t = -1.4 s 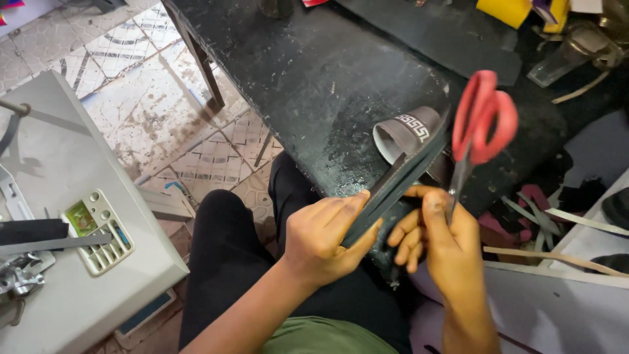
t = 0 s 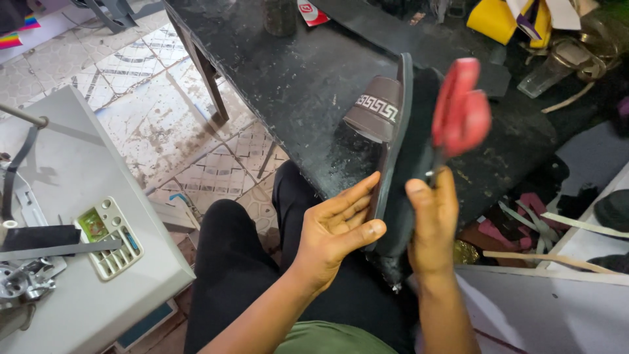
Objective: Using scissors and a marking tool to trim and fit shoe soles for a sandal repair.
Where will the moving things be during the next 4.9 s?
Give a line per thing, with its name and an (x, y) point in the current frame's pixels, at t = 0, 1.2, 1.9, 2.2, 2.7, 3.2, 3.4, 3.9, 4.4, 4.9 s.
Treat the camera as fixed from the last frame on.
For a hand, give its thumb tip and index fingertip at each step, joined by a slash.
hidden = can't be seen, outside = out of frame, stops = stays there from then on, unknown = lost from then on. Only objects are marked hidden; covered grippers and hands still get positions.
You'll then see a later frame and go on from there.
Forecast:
red-handled scissors: (442, 152) (511, 255) (538, 252) (541, 261) (545, 265) (542, 272) (537, 275) (524, 270) (494, 255) (437, 188)
black-soled sandal with brown patterned strap: (389, 148) (367, 138) (383, 151) (387, 149) (390, 149) (386, 148) (386, 149) (379, 150) (392, 149) (359, 157)
left hand: (381, 228)/(377, 176) (347, 231)/(353, 164) (356, 253)/(368, 179) (357, 254)/(370, 179) (357, 256)/(372, 179) (344, 251)/(369, 179) (345, 251)/(368, 178) (338, 243)/(361, 180) (306, 194)/(364, 166) (282, 133)/(316, 161)
right hand: (411, 180)/(413, 165) (438, 236)/(416, 188) (456, 246)/(426, 213) (453, 249)/(422, 214) (450, 256)/(427, 214) (439, 259)/(420, 217) (434, 256)/(418, 215) (419, 253)/(404, 212) (396, 196)/(392, 185) (343, 160)/(346, 149)

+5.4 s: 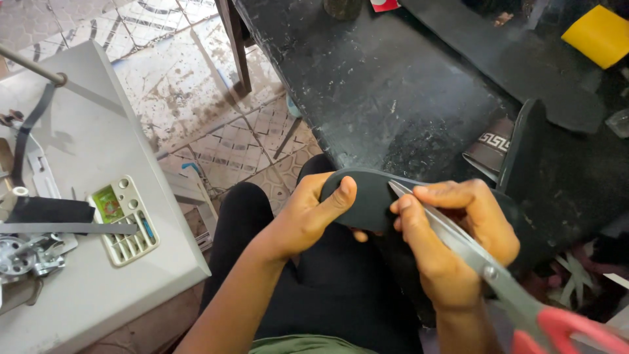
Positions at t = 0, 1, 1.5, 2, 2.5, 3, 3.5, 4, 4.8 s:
red-handled scissors: (496, 280) (466, 285) (464, 281) (464, 283) (466, 286) (471, 281) (473, 280) (469, 282) (466, 286)
right hand: (409, 195)/(418, 192) (401, 195)/(419, 204) (405, 190)/(417, 198) (399, 192)/(414, 207) (399, 193)/(414, 214) (401, 193)/(415, 210) (406, 188)/(414, 202) (403, 193)/(414, 209) (395, 198)/(414, 223)

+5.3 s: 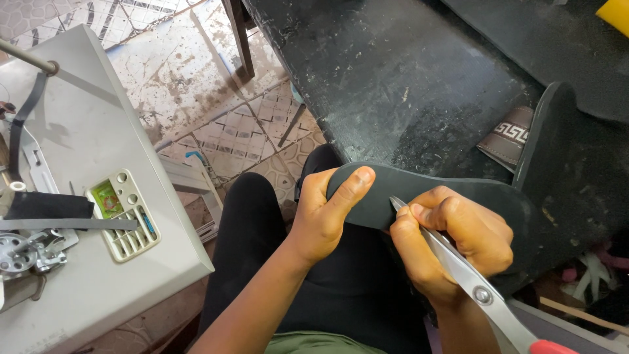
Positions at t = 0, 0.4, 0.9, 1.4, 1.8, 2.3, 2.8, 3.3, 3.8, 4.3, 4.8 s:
red-handled scissors: (486, 297) (489, 292) (488, 286) (488, 289) (485, 293) (482, 296) (583, 330) (532, 267) (486, 220) (468, 232) (467, 231)
black-soled sandal with brown patterned strap: (429, 204) (430, 203) (430, 203) (429, 203) (428, 202) (428, 202) (436, 193) (401, 151) (408, 146) stops
left hand: (363, 175)/(378, 196) (363, 174)/(382, 190) (365, 175)/(383, 189) (364, 173)/(383, 189) (364, 171)/(380, 191) (363, 172)/(378, 192) (353, 160)/(379, 181) (322, 137)/(325, 172) (313, 126)/(319, 167) (315, 127)/(319, 170) (317, 129)/(322, 172)
right hand: (408, 201)/(426, 229) (407, 197)/(427, 225) (415, 191)/(430, 207) (410, 192)/(430, 217) (406, 196)/(424, 224) (403, 205)/(423, 228) (495, 215)/(519, 233) (428, 175)/(448, 185) (383, 151)/(395, 163) (378, 149)/(395, 160) (379, 147)/(394, 160)

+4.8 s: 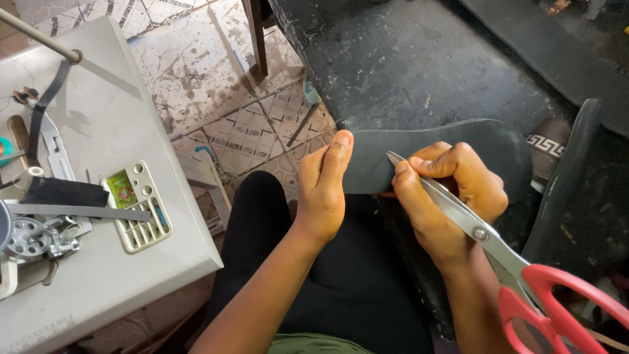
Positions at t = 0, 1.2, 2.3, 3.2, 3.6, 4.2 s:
red-handled scissors: (495, 250) (500, 254) (501, 259) (501, 262) stops
right hand: (405, 157)/(420, 172) (402, 172)/(420, 187) (403, 182)/(422, 200) (398, 188)/(423, 204) (396, 191)/(420, 205) (393, 193)/(416, 208)

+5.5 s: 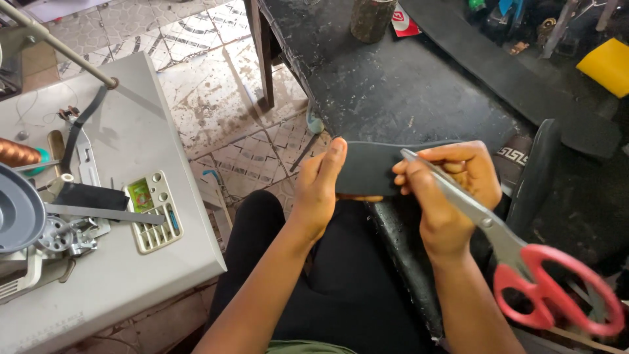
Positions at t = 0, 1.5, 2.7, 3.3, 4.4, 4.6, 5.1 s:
red-handled scissors: (501, 239) (471, 243) (471, 245) (467, 246) (462, 254) stops
left hand: (333, 144)/(359, 165) (347, 149)/(346, 187) (343, 146)/(342, 184) (342, 143)/(344, 180) stops
right hand: (423, 159)/(430, 155) (397, 159)/(407, 163) (390, 171)/(400, 181) (386, 175)/(397, 187) (380, 185)/(396, 200) (381, 189)/(394, 200) (379, 194)/(398, 206)

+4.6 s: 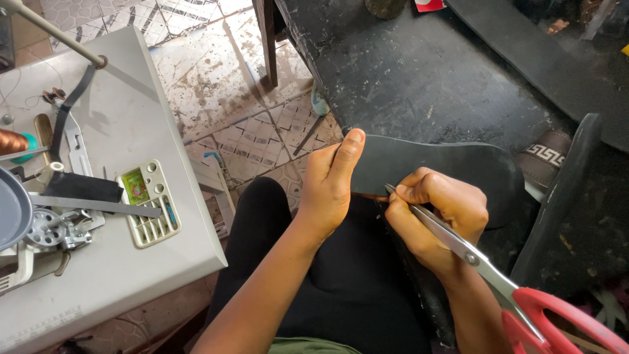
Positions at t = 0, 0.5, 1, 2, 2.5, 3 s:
red-handled scissors: (488, 273) (488, 274) (480, 275) (581, 312) (557, 274) (583, 270)
black-soled sandal with brown patterned strap: (430, 174) (431, 174) (430, 173) (449, 152) (470, 140) (478, 132)
left hand: (355, 134)/(352, 176) (355, 132)/(352, 174) (352, 131)/(348, 173) (326, 140)/(371, 145) (367, 209)/(406, 181) (427, 244)/(432, 197)
right hand: (397, 191)/(412, 205) (395, 196)/(417, 212) (387, 203)/(409, 212) (531, 186)/(540, 205) (507, 167)/(506, 163) (512, 162)/(490, 139)

